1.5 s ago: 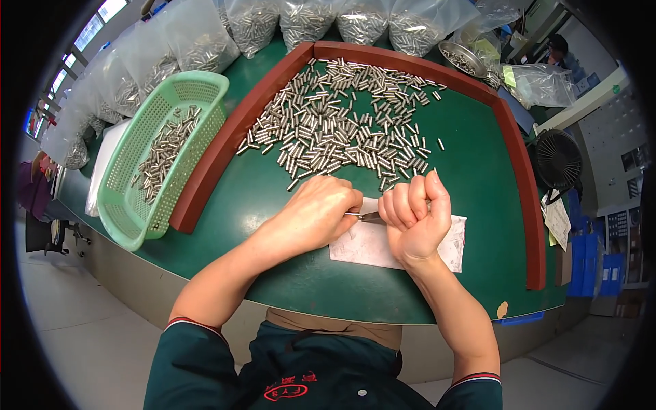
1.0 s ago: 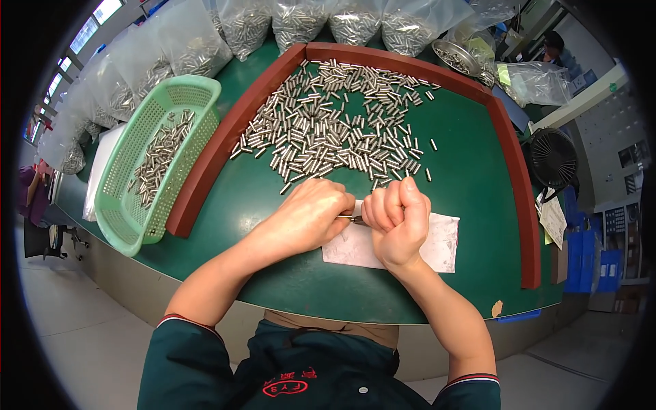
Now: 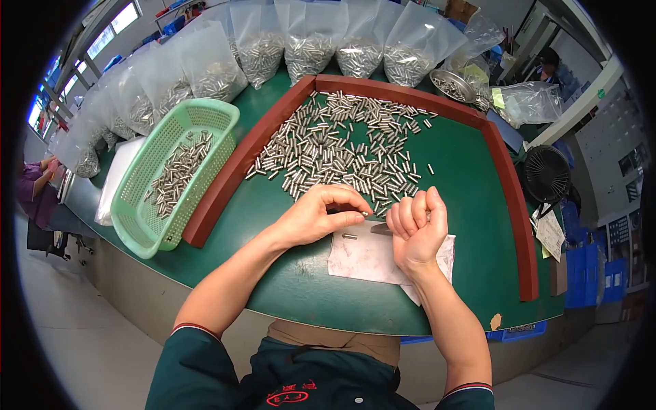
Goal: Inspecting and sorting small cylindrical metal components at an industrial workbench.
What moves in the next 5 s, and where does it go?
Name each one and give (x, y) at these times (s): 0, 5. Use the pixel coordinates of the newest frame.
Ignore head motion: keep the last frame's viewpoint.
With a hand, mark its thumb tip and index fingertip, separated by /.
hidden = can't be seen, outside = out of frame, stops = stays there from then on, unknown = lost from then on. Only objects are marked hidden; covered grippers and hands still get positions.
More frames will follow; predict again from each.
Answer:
small metal cylinder: (364, 214) (358, 181)
left hand: (359, 221)/(364, 217) (352, 182)/(357, 182)

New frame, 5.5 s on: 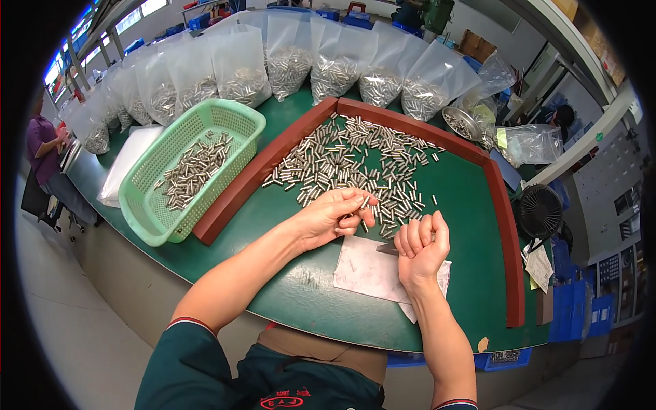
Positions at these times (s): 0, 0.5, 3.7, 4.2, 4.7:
left hand: (360, 198)/(372, 203) (364, 225)/(360, 220) (363, 205)/(364, 201) (364, 206)/(367, 204) (365, 206)/(370, 205)

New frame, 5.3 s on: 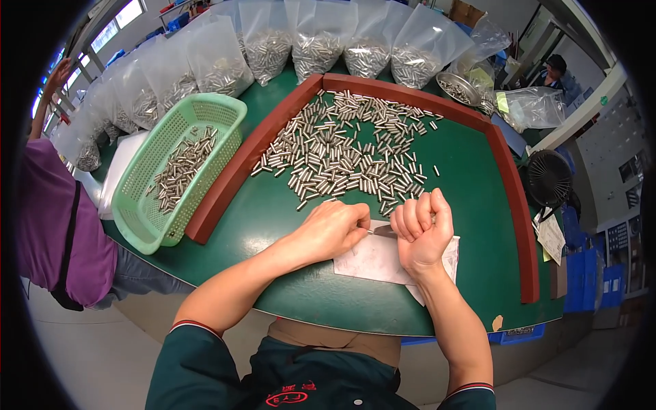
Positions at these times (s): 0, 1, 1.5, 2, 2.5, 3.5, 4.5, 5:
small metal cylinder: (368, 231) (367, 231) (367, 231) (351, 181) (357, 186) (367, 193) hidden hidden
left hand: (362, 232)/(359, 226) (358, 234)/(355, 230) (360, 232)/(356, 228) (346, 181)/(347, 183) (341, 200)/(329, 196) (366, 194)/(374, 195) (367, 188)/(368, 195) (367, 190)/(367, 196)
right hand: (437, 189)/(427, 227) (437, 192)/(427, 229) (424, 196)/(413, 235) (424, 194)/(416, 232) (428, 191)/(420, 229) (435, 186)/(428, 221) unknown

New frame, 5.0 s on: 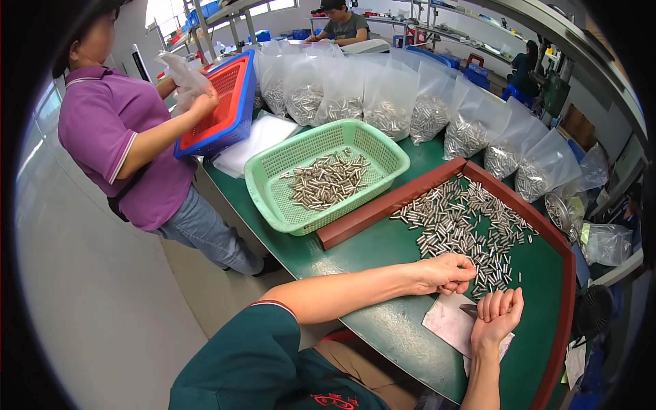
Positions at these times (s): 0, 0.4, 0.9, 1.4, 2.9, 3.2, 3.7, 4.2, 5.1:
left hand: (473, 273)/(469, 277) (473, 276)/(470, 281) (472, 279)/(470, 285) (471, 278)/(468, 283) (442, 308)/(439, 302) (442, 308)/(439, 302) (443, 308)/(440, 301) (460, 295)/(453, 294) (448, 277)/(446, 269)

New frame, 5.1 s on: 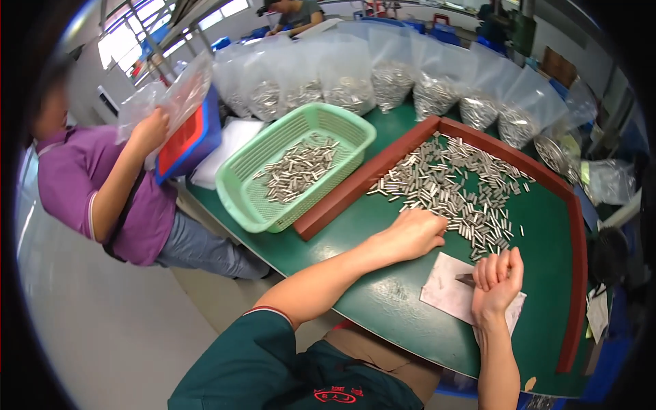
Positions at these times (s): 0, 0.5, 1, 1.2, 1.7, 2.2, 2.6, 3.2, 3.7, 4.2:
left hand: (439, 242)/(435, 235) (461, 250)/(465, 249) (466, 246)/(463, 253) (466, 244)/(462, 251) (467, 250)/(462, 253) (450, 286)/(449, 276) (443, 281)/(440, 273) (439, 279)/(436, 273) stops

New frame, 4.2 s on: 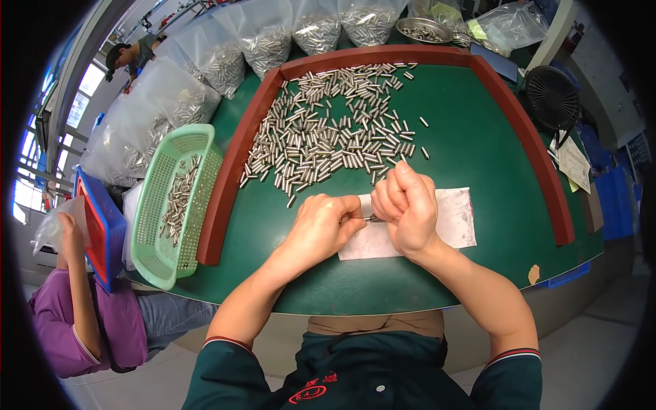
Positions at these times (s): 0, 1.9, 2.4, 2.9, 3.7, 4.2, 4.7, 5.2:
small metal cylinder: (366, 218) (334, 174) (342, 183) (347, 182) (362, 221) stops
left hand: (356, 223)/(349, 220) (326, 164)/(331, 168) (342, 181)/(346, 180) (341, 178)/(348, 184) (355, 222)/(346, 216) stops
right hand: (399, 162)/(406, 207) (408, 154)/(413, 196) (409, 151)/(414, 194) unknown

